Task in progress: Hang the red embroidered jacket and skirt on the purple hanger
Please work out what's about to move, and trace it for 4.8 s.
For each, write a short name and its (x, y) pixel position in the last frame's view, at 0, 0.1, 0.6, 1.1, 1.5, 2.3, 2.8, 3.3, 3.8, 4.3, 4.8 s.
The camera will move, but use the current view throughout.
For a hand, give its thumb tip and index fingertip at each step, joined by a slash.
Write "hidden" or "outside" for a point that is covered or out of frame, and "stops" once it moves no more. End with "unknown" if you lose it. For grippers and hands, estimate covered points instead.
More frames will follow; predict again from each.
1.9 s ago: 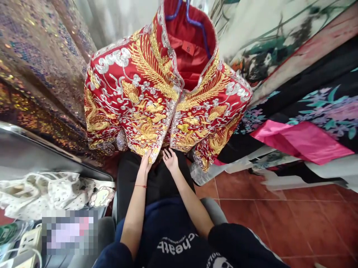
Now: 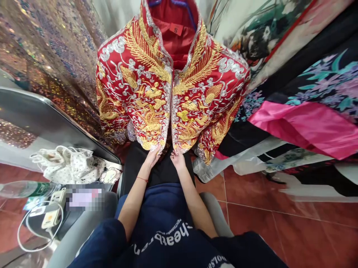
right hand: (176, 146)/(175, 150) (172, 145)/(172, 149) (168, 146)/(169, 149) (169, 145)/(169, 146) (164, 148)/(165, 150) (165, 148)/(163, 149) (164, 150)/(164, 150) (165, 147)/(164, 150) (164, 148)/(164, 150) (167, 147)/(166, 148) (168, 148)/(163, 150)

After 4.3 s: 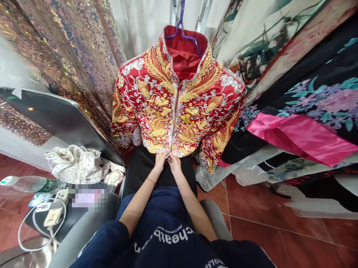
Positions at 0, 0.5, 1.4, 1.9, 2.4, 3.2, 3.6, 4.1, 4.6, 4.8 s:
red and gold embroidered jacket: (176, 108) (175, 105) (179, 110) (180, 112) (177, 110) (174, 107) (170, 103) (166, 99) stops
right hand: (171, 152)/(169, 153) (172, 153)/(167, 154) (164, 148)/(165, 154) (165, 135)/(165, 141) (169, 123)/(167, 130) (168, 115)/(164, 123) (170, 83)/(163, 89) (166, 87)/(161, 96) (187, 90)/(187, 94) (206, 82)/(214, 74)

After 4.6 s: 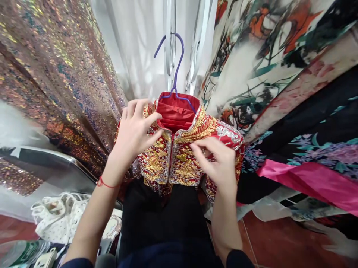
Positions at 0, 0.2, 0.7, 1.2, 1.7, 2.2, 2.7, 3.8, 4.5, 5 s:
red and gold embroidered jacket: (173, 150) (173, 150) (167, 146) (171, 146) (168, 150) (165, 149) (165, 149) (167, 152) (171, 153) (174, 153)
left hand: (161, 128)/(159, 121) (158, 119)/(160, 117) (138, 105)/(136, 94) (144, 110)/(139, 115) (129, 128)/(123, 117) (115, 125)/(116, 123) (140, 116)/(137, 125) (139, 125)/(139, 134) (140, 128)/(142, 125) (170, 170)/(152, 165)
right hand: (193, 145)/(192, 147) (209, 134)/(215, 125) (203, 109)/(206, 116) (211, 114)/(218, 125) (215, 127)/(217, 124) (218, 126)/(218, 127) (203, 122)/(205, 126) (175, 150)/(171, 155) (170, 157)/(169, 168) (165, 178)/(166, 187)

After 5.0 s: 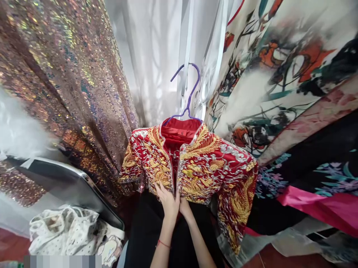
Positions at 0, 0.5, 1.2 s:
left hand: (178, 187)/(159, 180) (173, 190)/(154, 183) (160, 197)/(161, 205)
right hand: (172, 195)/(173, 205) (171, 200)/(172, 200) (169, 207)/(168, 217)

